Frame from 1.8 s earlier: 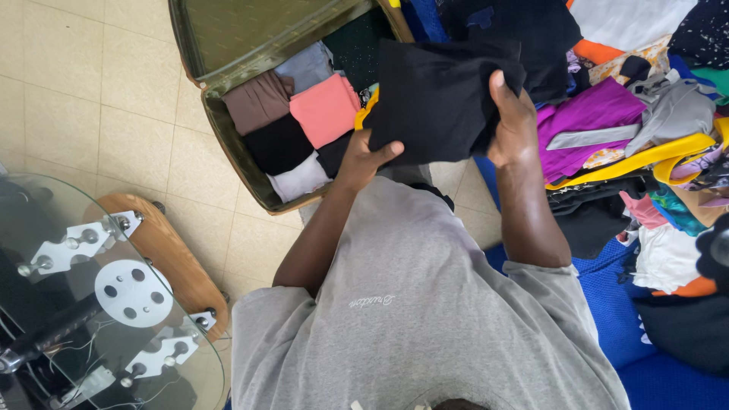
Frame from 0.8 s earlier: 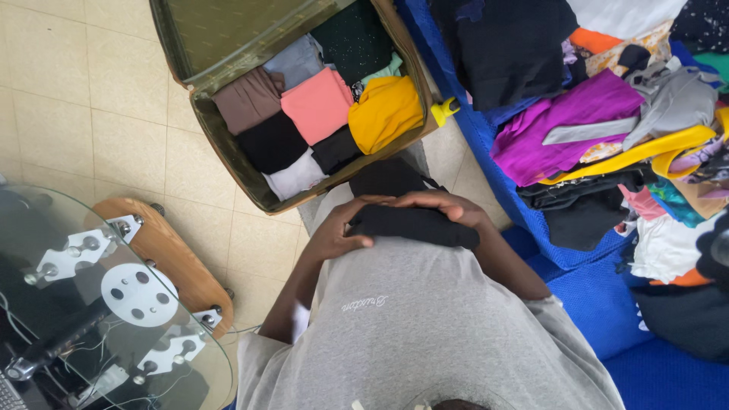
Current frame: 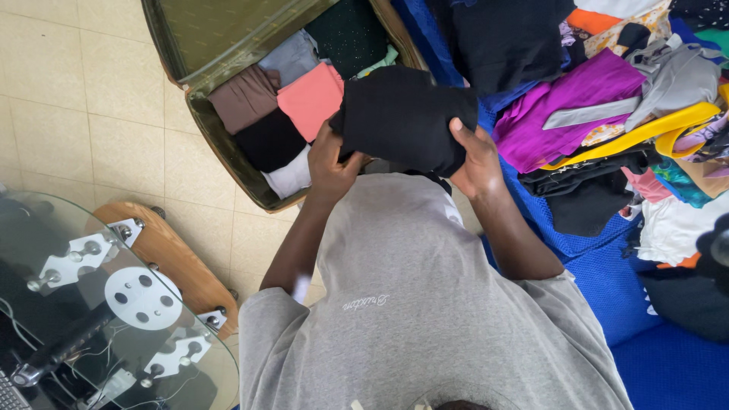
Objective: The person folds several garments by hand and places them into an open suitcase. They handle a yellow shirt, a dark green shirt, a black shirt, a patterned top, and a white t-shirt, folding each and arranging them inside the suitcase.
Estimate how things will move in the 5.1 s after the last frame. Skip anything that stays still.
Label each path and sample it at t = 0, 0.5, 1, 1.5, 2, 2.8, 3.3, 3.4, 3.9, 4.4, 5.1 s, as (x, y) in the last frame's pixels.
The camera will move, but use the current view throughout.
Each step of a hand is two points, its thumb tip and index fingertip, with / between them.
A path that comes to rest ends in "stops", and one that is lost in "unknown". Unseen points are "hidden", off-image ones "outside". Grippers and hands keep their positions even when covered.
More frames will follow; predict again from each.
plain black garment: (403, 120) (404, 155) (401, 142) (404, 125) (456, 72) (409, 120) (388, 112) (373, 120) (317, 107) (292, 79) (303, 81)
left hand: (366, 144)/(351, 130) (376, 140)/(355, 130) (389, 108)/(386, 93) (370, 113)/(364, 109) (261, 159)/(248, 155) (384, 120)/(388, 92) (361, 125)/(348, 102) (350, 134)/(328, 115) (288, 107)/(279, 101) (263, 77)/(248, 82) (300, 86)/(284, 65)
right hand: (457, 121)/(435, 106) (456, 144)/(448, 112) (402, 146)/(397, 106) (408, 137)/(408, 98) (487, 100)/(492, 60) (436, 107)/(441, 90) (444, 128)/(399, 106) (410, 142)/(383, 112) (326, 95)/(320, 81) (293, 51)/(298, 43) (291, 78)/(293, 56)

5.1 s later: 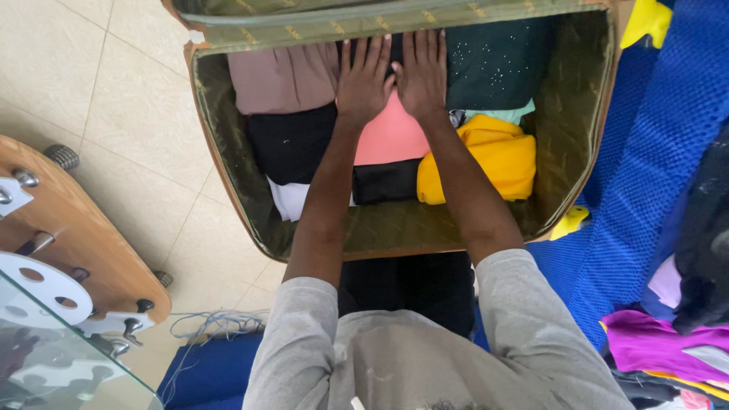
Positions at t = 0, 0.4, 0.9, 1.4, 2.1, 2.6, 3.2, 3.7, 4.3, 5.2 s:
plain black garment: (394, 51) (378, 27) (416, 47) stops
left hand: (396, 71)/(385, 27) (371, 67)/(365, 24) (470, 291)/(477, 269) (608, 374)/(630, 362) (613, 380)/(633, 365) (618, 399)/(630, 383) (584, 375)/(598, 363) outside/(677, 393) (595, 371)/(608, 362) outside
right hand: (388, 55)/(407, 17) (405, 74)/(410, 30) (501, 309)/(518, 292) (653, 393)/(687, 389) outside outside outside outside outside outside

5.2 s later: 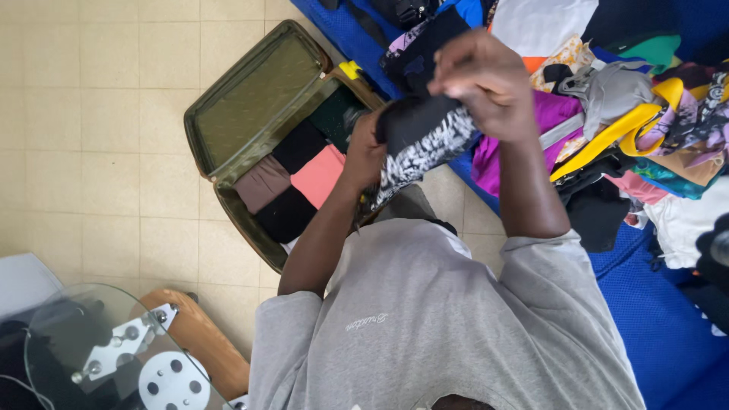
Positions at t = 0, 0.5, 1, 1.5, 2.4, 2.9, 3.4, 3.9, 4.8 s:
black and white patterned top: (421, 139) (361, 128) (357, 121) (350, 214) (384, 144) (392, 129) (380, 135) (377, 130) (393, 136)
left hand: (415, 126)/(414, 93) (329, 139)/(324, 126) (250, 127)/(246, 122) (306, 173)/(297, 135) (275, 130)/(281, 130) (321, 146)/(322, 136) (363, 163)/(366, 141) (367, 167)/(361, 136) (358, 143)/(340, 137)
right hand: (455, 89)/(444, 85) (393, 128)/(390, 118) (437, 65)/(440, 61) (405, 184)/(383, 196) (482, 81)/(469, 73) (448, 107)/(444, 86) (395, 156)/(399, 124) (385, 163)/(386, 128) (431, 107)/(432, 94)

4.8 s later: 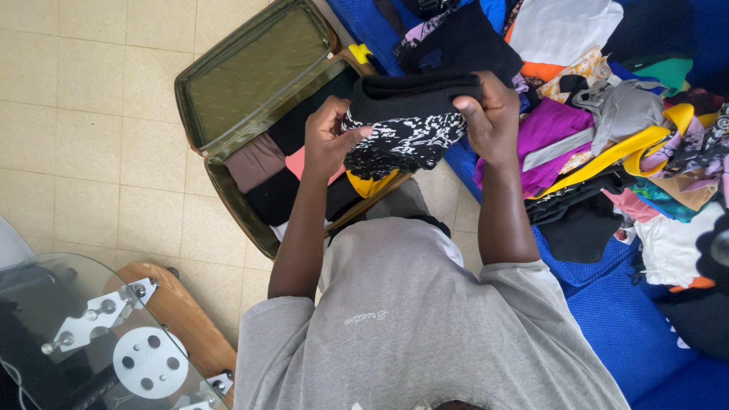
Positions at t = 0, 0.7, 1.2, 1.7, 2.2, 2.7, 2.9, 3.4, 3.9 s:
black and white patterned top: (407, 125) (376, 138) (370, 146) (338, 113) (340, 110) (367, 108) (368, 111) (364, 109) (386, 124)
left hand: (372, 129)/(353, 120) (335, 124)/(331, 122) (324, 151)/(335, 125) (281, 129)/(292, 95) (283, 123)/(296, 91) (311, 122)/(325, 95) (321, 119)/(335, 96) (320, 120)/(333, 94) (347, 127)/(354, 108)
right hand: (453, 99)/(454, 86) (426, 124)/(424, 138) (460, 103)/(456, 107) (415, 169)/(428, 181) (422, 142)/(414, 140) (456, 116)/(446, 126) (436, 120)/(429, 134) (437, 134)/(427, 136) (420, 139)/(421, 124)

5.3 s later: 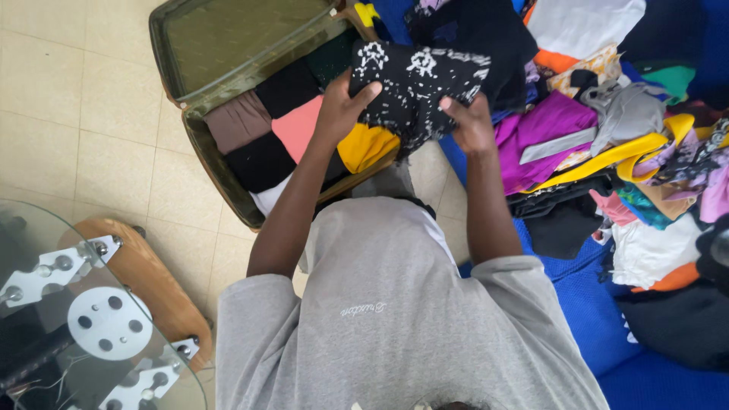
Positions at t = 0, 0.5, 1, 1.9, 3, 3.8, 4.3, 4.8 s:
black and white patterned top: (417, 89) (409, 92) (401, 81) (410, 103) (421, 137) (388, 146) (388, 112) (378, 153)
left hand: (381, 86)/(379, 76) (389, 100)/(381, 82) (388, 95)/(378, 74) (385, 106)/(383, 84) (366, 110)/(362, 87) (353, 142)/(370, 119) (378, 137)/(388, 96) (368, 128)/(364, 114)
right hand: (440, 100)/(441, 82) (417, 124)/(436, 84) (436, 110)/(432, 112) (487, 96)/(440, 84) (453, 144)/(451, 117) (405, 137)/(401, 119) (380, 158)/(403, 109) (392, 174)/(389, 144)

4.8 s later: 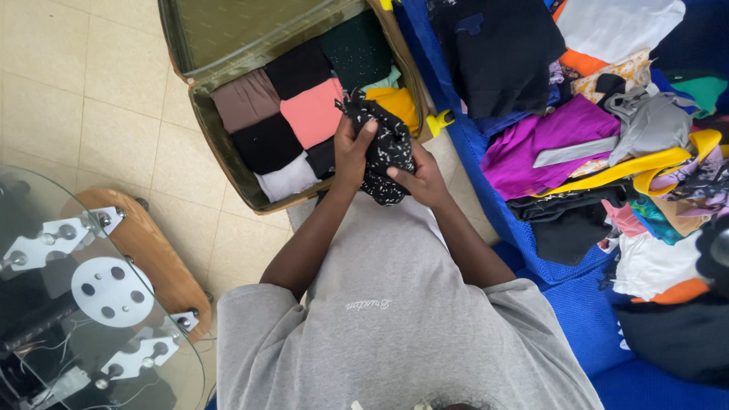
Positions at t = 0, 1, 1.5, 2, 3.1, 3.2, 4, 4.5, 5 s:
black and white patterned top: (382, 150) (366, 143) (313, 132) (322, 154) (321, 168) (322, 168) (346, 152) stops
left hand: (374, 125)/(370, 110) (329, 151)/(329, 124) (289, 128)/(278, 119) (305, 160)/(297, 149) (273, 157)/(270, 158) (260, 156)/(251, 159) (228, 177)/(215, 178) (519, 172)/(537, 157) (420, 159)/(424, 148)
right hand: (394, 173)/(393, 142) (386, 145)/(392, 121) (324, 118)/(328, 97) (332, 144)/(331, 132) (332, 169)/(334, 151) (332, 169)/(335, 154) (427, 171)/(432, 159) (584, 121)/(604, 109) (576, 132)/(593, 123)

